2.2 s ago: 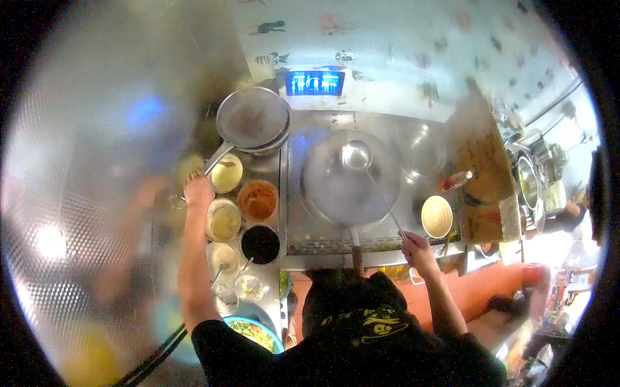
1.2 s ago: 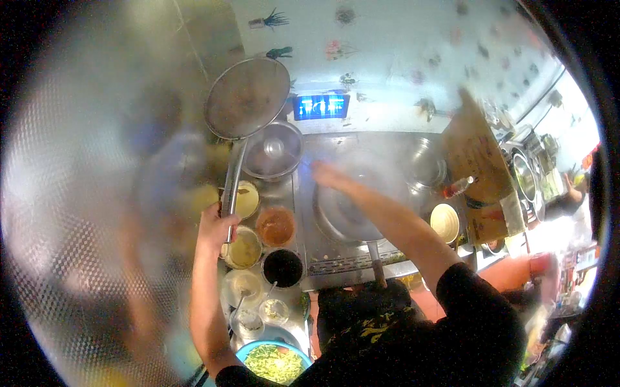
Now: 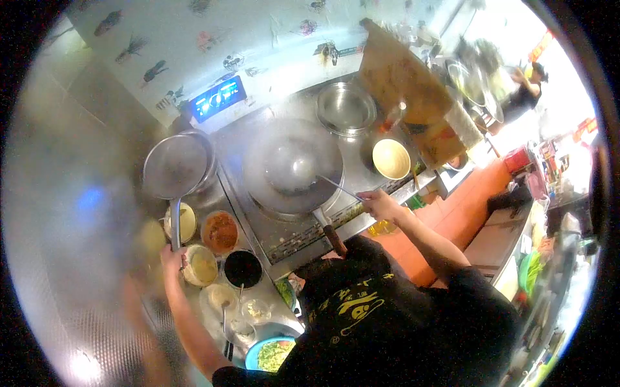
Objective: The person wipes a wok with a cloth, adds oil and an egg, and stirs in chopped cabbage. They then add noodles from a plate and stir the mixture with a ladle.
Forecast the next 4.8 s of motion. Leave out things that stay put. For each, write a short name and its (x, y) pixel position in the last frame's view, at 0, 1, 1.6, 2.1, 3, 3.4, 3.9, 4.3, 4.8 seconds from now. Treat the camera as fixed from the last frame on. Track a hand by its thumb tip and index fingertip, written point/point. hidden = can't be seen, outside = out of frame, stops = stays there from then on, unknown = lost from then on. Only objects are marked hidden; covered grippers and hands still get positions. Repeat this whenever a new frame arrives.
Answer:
long metal ladle: (302, 168) (310, 153) (338, 136) (330, 152) (326, 157) (332, 153) (353, 128) (358, 131) (302, 168)
egg: hidden hidden (263, 364) (274, 244) (287, 171) (287, 172) (295, 174) stops
left hand: (181, 250)/(176, 250) (285, 344)/(281, 343) (265, 368)/(261, 359) (273, 235)/(273, 236) (289, 158)/(291, 164) (284, 159)/(279, 158) (292, 64)/(284, 60) (288, 114)/(280, 113) (322, 317)/(325, 310)
right hand: (365, 203)/(357, 196) (396, 195)/(390, 188) (388, 198)/(380, 182) (395, 219)/(388, 206) (390, 232)/(384, 213) (393, 225)/(385, 209) (410, 208)/(405, 195) (414, 206)/(409, 191) (375, 190)/(364, 184)

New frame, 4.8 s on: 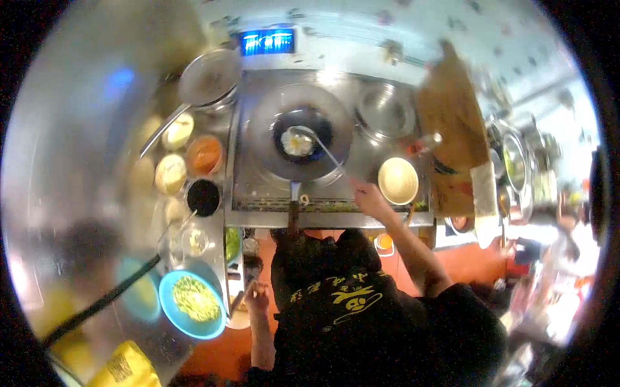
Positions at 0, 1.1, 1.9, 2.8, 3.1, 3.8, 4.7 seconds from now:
long metal ladle: (301, 134) (318, 146) (293, 145) (280, 155) (299, 142) (305, 140) (344, 130)
handful of chopped cabbage: hidden hidden (193, 301) (198, 295) (191, 294) (183, 309) (251, 141)
left hand: (247, 283)/(253, 278) (265, 268)/(267, 267) (196, 306)/(201, 308) (208, 295)/(193, 284) (196, 305)/(186, 300) (180, 319)/(174, 315) (266, 150)/(253, 132)
right hand: (358, 193)/(352, 182) (362, 193)/(356, 178) (345, 180)/(339, 172) (344, 211)/(340, 200) (362, 200)/(357, 188) (367, 191)/(361, 178) (389, 201)/(385, 187)

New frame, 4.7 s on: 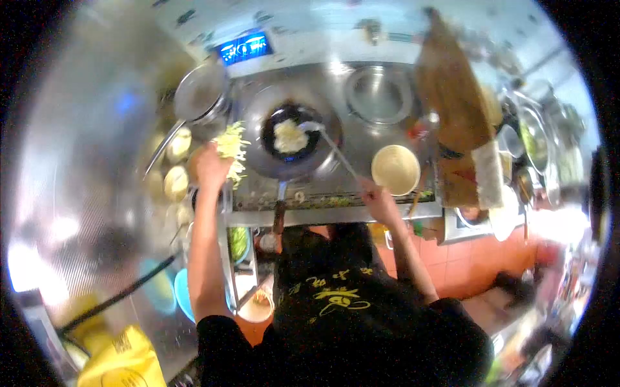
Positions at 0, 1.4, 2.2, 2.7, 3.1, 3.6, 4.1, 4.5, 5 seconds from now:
long metal ladle: (309, 127) (307, 135) (287, 128) (294, 140) (288, 144) (290, 135) (295, 135) stops
handful of chopped cabbage: (231, 150) (283, 135) stops
white square plastic noodle plate: hidden (503, 214) (503, 214) (503, 214) (503, 214) (503, 214) (503, 214) (504, 216) (499, 252)
bunch of white noodles: hidden hidden hidden hidden hidden (502, 213) (502, 213) (502, 213) (496, 249)
left hand: (229, 160)/(216, 146) (255, 102)/(255, 98) (222, 143)/(221, 140) (236, 210)/(230, 196) (232, 230)/(231, 218) (238, 221)/(243, 219) (373, 259)/(375, 263) (425, 280)/(422, 281) (437, 259)/(437, 255)
right hand: (366, 197)/(362, 181) (366, 198)/(359, 184) (347, 183)/(339, 171) (326, 193)/(318, 174) (310, 198)/(308, 183) (323, 211)/(327, 200) (495, 246)/(495, 245) (501, 240)/(503, 237) (494, 282)/(499, 275)

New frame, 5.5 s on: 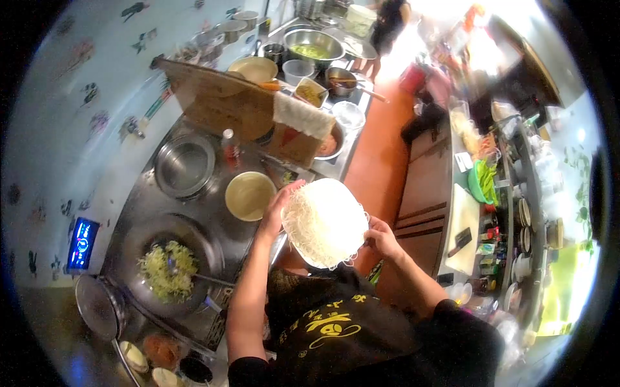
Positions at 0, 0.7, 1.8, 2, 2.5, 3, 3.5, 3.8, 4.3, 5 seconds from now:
white square plastic noodle plate: (325, 222) (260, 225) (232, 225) (233, 224) (238, 221) (244, 218) (244, 206) (252, 199) stops
bunch of white noodles: (322, 223) (266, 226) (238, 226) (239, 225) (243, 222) (244, 220) (244, 207) (253, 200) (249, 190) (251, 197)
left hand: (286, 191)/(301, 181) (256, 237)/(224, 212) (222, 241)/(193, 226) (221, 241)/(193, 225) (225, 236)/(200, 221) (236, 225)/(224, 220) (256, 196)/(237, 182) (265, 192)/(253, 171) (266, 190)/(256, 182) (276, 367)/(265, 361)
right hand: (365, 232)/(359, 221) (280, 202)/(270, 196) (223, 216)/(217, 212) (225, 214)/(219, 210) (223, 215)/(222, 211) (238, 192)/(236, 186) (268, 183)/(262, 178) (278, 183)/(273, 179) (290, 178)/(290, 178) (238, 274)/(223, 270)

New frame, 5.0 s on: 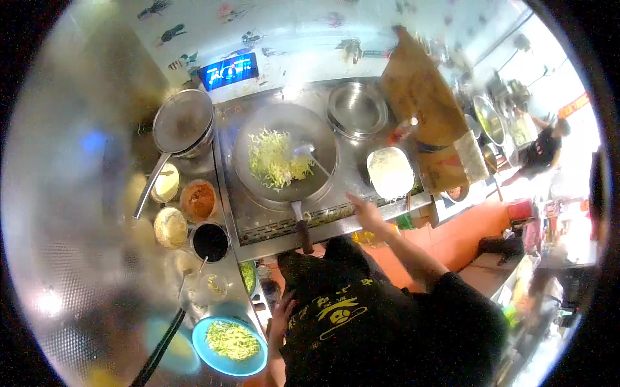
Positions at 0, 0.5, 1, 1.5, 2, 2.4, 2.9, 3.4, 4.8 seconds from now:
long metal ladle: (303, 151) (281, 141) (284, 164) (291, 169) (307, 152) (305, 152) (301, 175) (301, 167) (297, 172)
left hand: (290, 301)/(285, 289) (281, 291)/(289, 288) (281, 294)/(286, 291) (278, 289)/(282, 287) (279, 288)/(283, 286) (278, 287)/(281, 286) (280, 287)/(282, 286) (287, 285)/(285, 282) (288, 275)/(285, 273)
right hand: (355, 208)/(347, 195) (333, 183)/(328, 173) (348, 178)/(339, 174) (358, 199)/(346, 191) (339, 187)/(333, 183) (346, 188)/(339, 181) (364, 191)/(353, 186) (362, 203)/(354, 202) (354, 212)/(344, 203)

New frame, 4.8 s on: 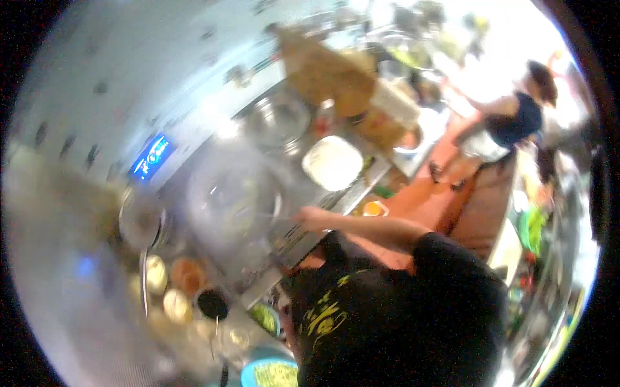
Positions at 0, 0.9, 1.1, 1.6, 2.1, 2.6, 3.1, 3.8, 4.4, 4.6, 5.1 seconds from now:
long metal ladle: (242, 215) (238, 171) (236, 200) (234, 200) (229, 209) (236, 209) (250, 209) stops
wok with wooden handle: (232, 199) (232, 198) (233, 202) (233, 204) (232, 215) (236, 215) (235, 203) (237, 201) (232, 203) stops
white square plastic noodle plate: (332, 163) (332, 163) (332, 163) (332, 163) (332, 163) (332, 163) (332, 163) (325, 170) (254, 159) (232, 164) (314, 154)
bunch of white noodles: (332, 164) (332, 164) (332, 164) (332, 164) (332, 164) (332, 164) (332, 164) (324, 171) (252, 162) (227, 197) (230, 202)
left hand: (290, 301)/(288, 300) (276, 263)/(282, 263) (279, 259)/(284, 258) (274, 273)/(274, 277) (267, 295)/(265, 299) (271, 294)/(267, 300) (269, 270)/(268, 271) (278, 257)/(277, 265) (276, 262)/(278, 268) stops
right hand: (302, 225)/(291, 221) (288, 194)/(277, 189) (281, 204)/(268, 202) (298, 220)/(289, 216) (308, 234)/(296, 227) (320, 237)/(304, 229) (320, 215)/(321, 209) (356, 174)/(356, 171) (283, 156)/(281, 150) (260, 167)/(260, 161) (340, 163)/(338, 160)

